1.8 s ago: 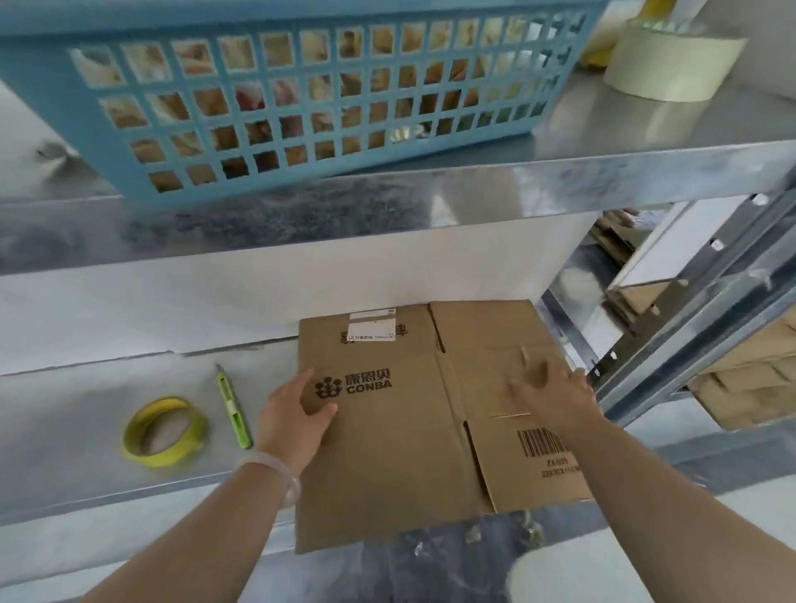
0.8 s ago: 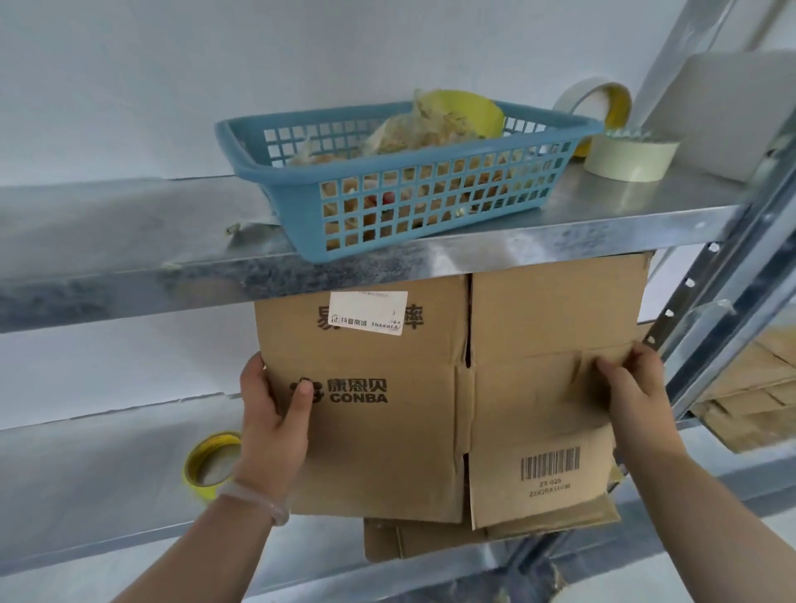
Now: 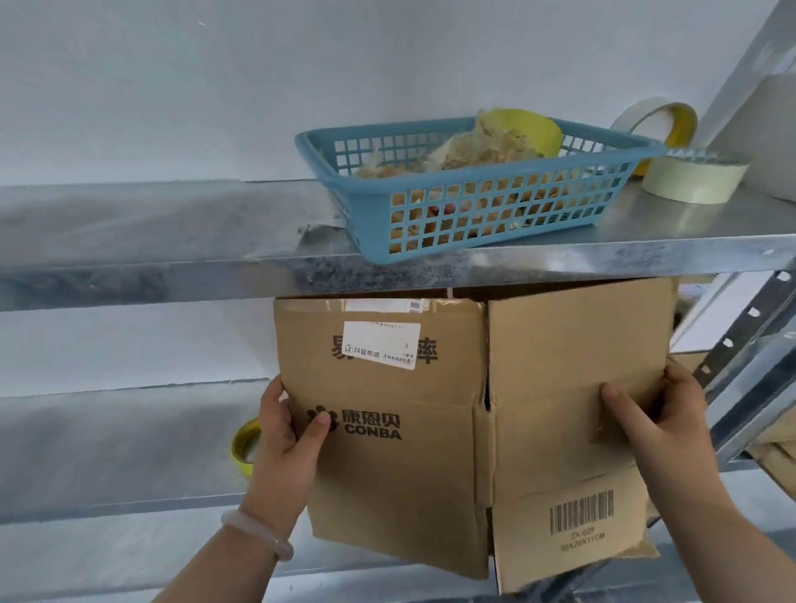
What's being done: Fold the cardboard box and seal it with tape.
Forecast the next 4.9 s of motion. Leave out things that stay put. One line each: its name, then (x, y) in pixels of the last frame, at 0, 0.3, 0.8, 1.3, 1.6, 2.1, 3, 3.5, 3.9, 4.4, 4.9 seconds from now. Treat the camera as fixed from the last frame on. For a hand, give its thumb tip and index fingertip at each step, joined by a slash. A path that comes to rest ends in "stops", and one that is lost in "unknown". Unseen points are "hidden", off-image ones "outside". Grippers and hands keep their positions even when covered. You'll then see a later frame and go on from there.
brown CONBA cardboard box: (479, 429) (393, 434) (9, 475) outside outside outside outside outside outside outside outside
left hand: (324, 414)/(302, 370) (232, 428)/(201, 389) outside outside outside outside outside outside outside outside outside
right hand: (601, 386)/(647, 357) (521, 398)/(577, 364) (149, 498)/(253, 427) (36, 456)/(128, 384) (45, 454)/(101, 365) outside outside outside outside outside/(6, 450) outside/(72, 333)

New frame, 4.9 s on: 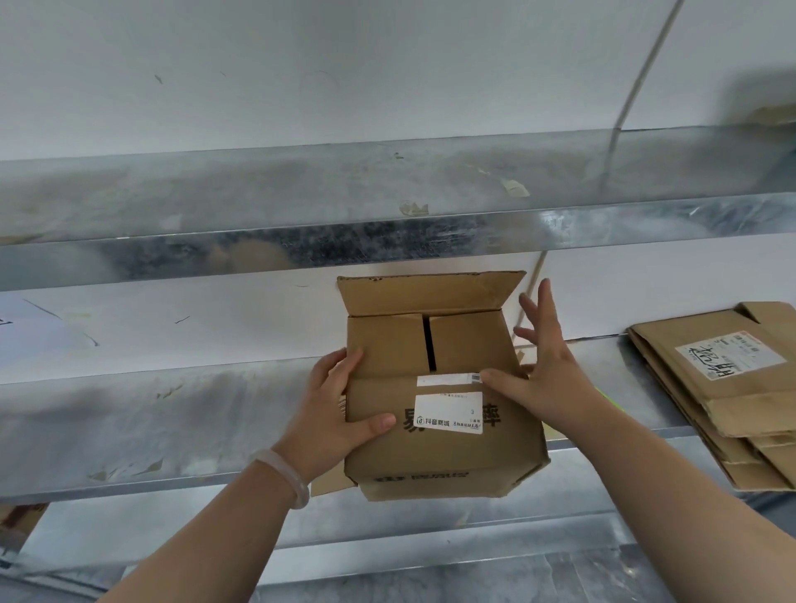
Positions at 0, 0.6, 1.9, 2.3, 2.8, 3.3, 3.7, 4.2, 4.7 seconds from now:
brown CONBA cardboard box: (438, 392) (440, 396) (453, 429) (456, 425) (463, 431) (468, 425) stops
yellow-core clear tape roll: (555, 392) (555, 392) (555, 392) (555, 392) (555, 392) (565, 386) (565, 396) (490, 378) (484, 363)
left hand: (395, 420)/(363, 345) (396, 403)/(358, 337) (415, 410)/(400, 371) (416, 410)/(405, 372) (425, 422)/(416, 383) (452, 424)/(420, 380) (458, 421)/(444, 393) (462, 411)/(461, 380) (486, 391)/(465, 387)
right hand: (476, 374)/(547, 277) (523, 308)/(500, 312) (500, 411)/(500, 372) (503, 411)/(503, 370) (514, 418)/(509, 376) (556, 389)/(542, 368) (570, 415)/(569, 408) (519, 370)/(498, 377) (510, 367)/(493, 350)

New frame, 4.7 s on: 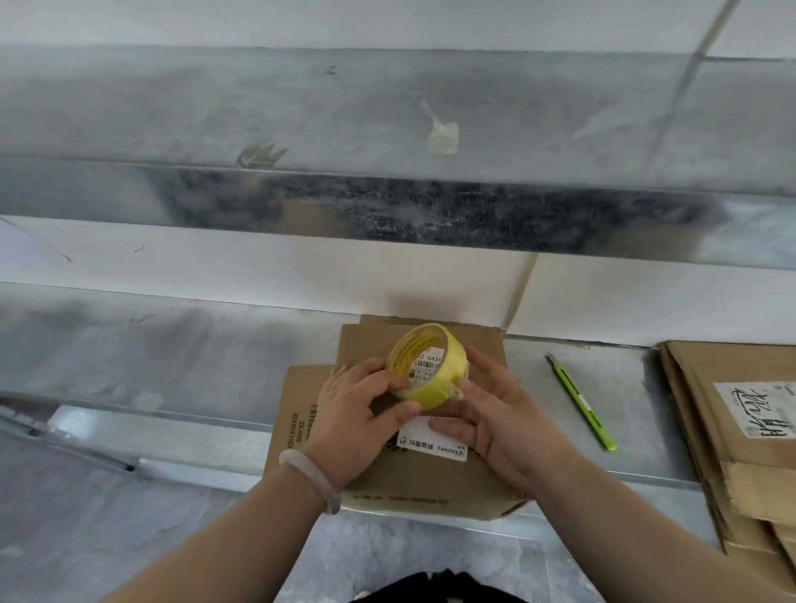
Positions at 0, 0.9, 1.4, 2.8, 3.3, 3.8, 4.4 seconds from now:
yellow-core clear tape roll: (427, 366) (433, 374) (442, 369) (426, 365) stops
left hand: (418, 401)/(408, 385) (430, 407)/(420, 394) (447, 403)/(426, 352) (399, 374)/(420, 343) (411, 365)/(425, 336) (408, 368)/(432, 337) (414, 366)/(433, 337)
right hand: (457, 377)/(451, 349) (521, 352)/(522, 357) (524, 359)/(518, 379) (504, 373)/(502, 372) (546, 375)/(544, 372) (501, 398)/(499, 395) (507, 423)/(508, 400)

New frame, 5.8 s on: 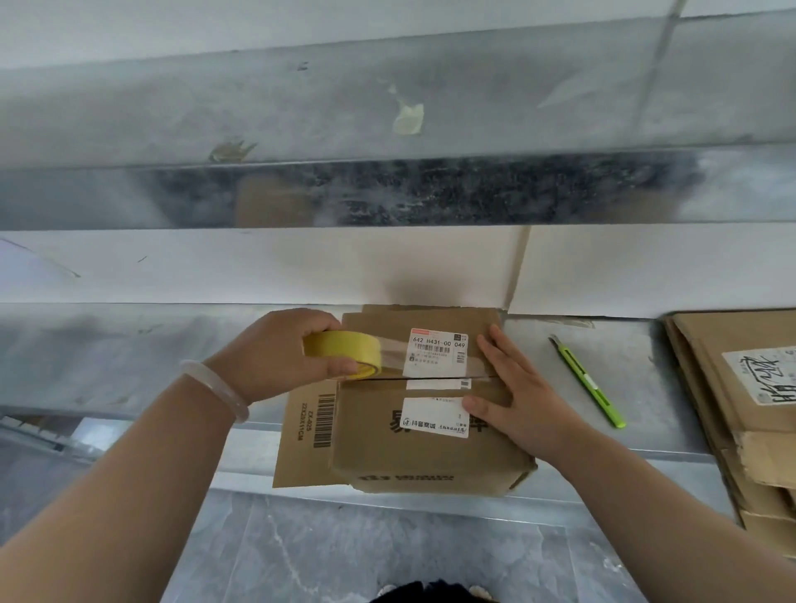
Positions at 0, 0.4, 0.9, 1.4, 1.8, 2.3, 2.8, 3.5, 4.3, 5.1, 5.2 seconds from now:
brown CONBA cardboard box: (425, 400) (422, 398) (422, 396) (419, 395) stops
yellow-core clear tape roll: (343, 354) (308, 373) (299, 395) (299, 398) (297, 398) (288, 392) (299, 387) (264, 403) (322, 410) (300, 413) (295, 411)
green utility knife: (588, 382) (588, 382) (588, 382) (588, 382) (588, 382) (588, 382) (588, 382) (588, 382) (588, 382) (392, 396) (351, 410)
left hand: (362, 366)/(347, 345) (330, 361)/(324, 362) (337, 379)/(322, 383) (342, 380)/(332, 386) (344, 378)/(341, 380) (317, 395)/(328, 366) (323, 405)/(336, 365) (297, 403)/(300, 366) (334, 400)/(337, 399) (319, 392)/(331, 394) (318, 391)/(325, 388)
right hand: (461, 399)/(476, 334) (462, 401)/(465, 338) (460, 402)/(450, 354) (431, 397)/(451, 338) (376, 418)/(402, 349) (375, 421)/(404, 351) (375, 420)/(396, 352) (374, 419)/(396, 350) (574, 352)/(586, 330) (430, 435)/(427, 428) (398, 444)/(385, 452)

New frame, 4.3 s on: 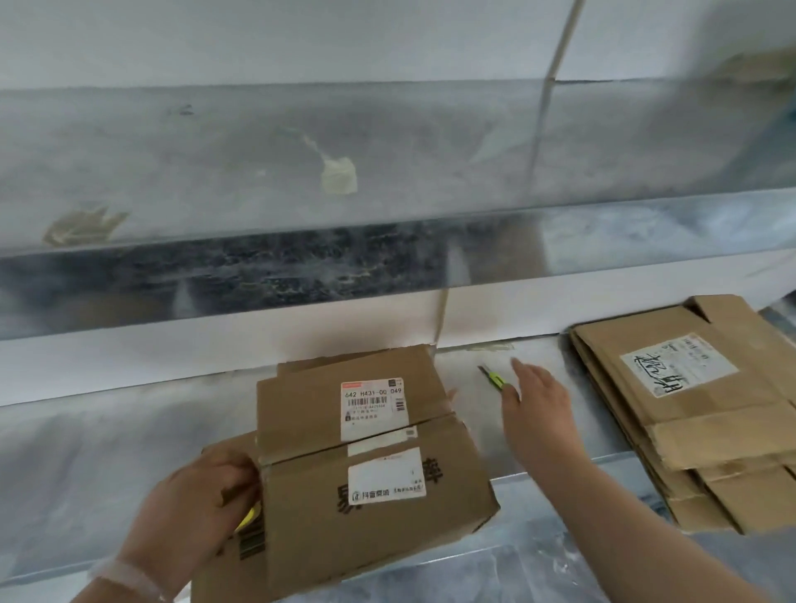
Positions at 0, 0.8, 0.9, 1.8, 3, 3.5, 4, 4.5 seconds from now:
brown CONBA cardboard box: (363, 466) (363, 466) (363, 466) (363, 466) (363, 466) (374, 466) stops
yellow-core clear tape roll: (249, 512) (246, 509) (248, 505) (248, 484) (145, 476) (153, 484) stops
green utility knife: (500, 383) (357, 485) (310, 515) (168, 548) (503, 403) (525, 452) stops
left hand: (262, 493)/(266, 490) (242, 489)/(257, 487) (240, 488)/(249, 481) (224, 481)/(224, 488) (181, 489)/(185, 443) (312, 460)/(265, 427) (333, 419)/(283, 416) (303, 433)/(249, 414)
right hand: (508, 380)/(513, 356) (392, 520)/(389, 514) (356, 541)/(342, 559) (267, 564)/(257, 485) (531, 420)/(528, 400) (428, 408)/(442, 374) (410, 390)/(441, 383) (441, 393)/(428, 393)

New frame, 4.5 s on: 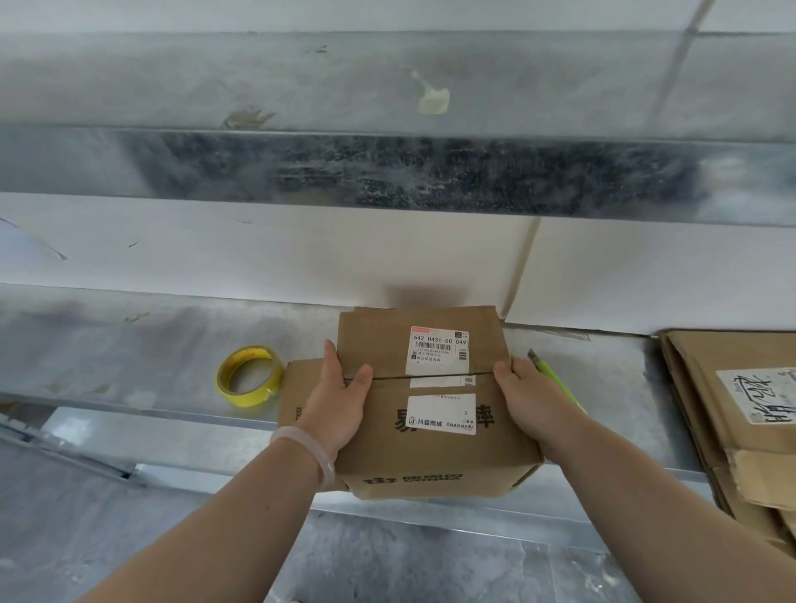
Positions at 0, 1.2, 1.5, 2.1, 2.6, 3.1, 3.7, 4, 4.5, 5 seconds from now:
brown CONBA cardboard box: (425, 400) (421, 413) (430, 413) (297, 444) (344, 405) (361, 373) (248, 374) stops
yellow-core clear tape roll: (250, 375) (250, 375) (250, 375) (250, 375) (250, 375) (256, 374) (260, 312) (267, 291) (257, 305) (242, 315)
left hand: (367, 358)/(327, 334) (327, 394)/(310, 359) (346, 413)/(321, 374) (254, 411)/(242, 319) (311, 409)/(281, 342) (253, 403)/(256, 364) (197, 346)/(214, 336) (210, 324)/(232, 312) (170, 292)/(173, 318) (163, 328)/(148, 334)
right hand: (498, 356)/(485, 357) (565, 393)/(549, 380) (533, 447)/(562, 381) (453, 471)/(470, 346) (454, 408)/(448, 350) (443, 428)/(458, 358) (214, 354)/(248, 281) (254, 309)/(255, 298) (286, 276)/(271, 289) (334, 287)/(295, 304)

